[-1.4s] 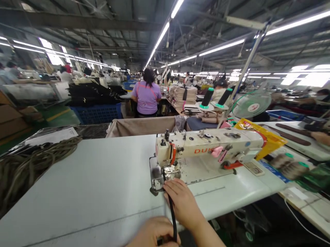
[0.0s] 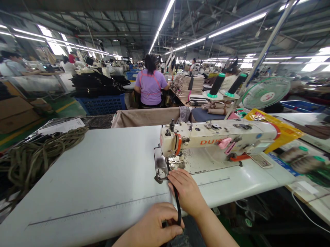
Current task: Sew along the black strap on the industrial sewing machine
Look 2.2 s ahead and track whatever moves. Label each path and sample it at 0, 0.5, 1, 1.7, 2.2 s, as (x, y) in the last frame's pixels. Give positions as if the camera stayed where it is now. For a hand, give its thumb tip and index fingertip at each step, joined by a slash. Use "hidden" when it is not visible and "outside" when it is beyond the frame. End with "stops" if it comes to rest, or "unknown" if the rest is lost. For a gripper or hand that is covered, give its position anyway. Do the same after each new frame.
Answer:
black strap: (177, 198) (177, 197) (177, 196) (171, 184) (169, 178)
left hand: (183, 231)/(184, 230) (182, 232)/(183, 230) (183, 234)/(184, 229) (183, 233)/(184, 231) (185, 237)/(181, 230)

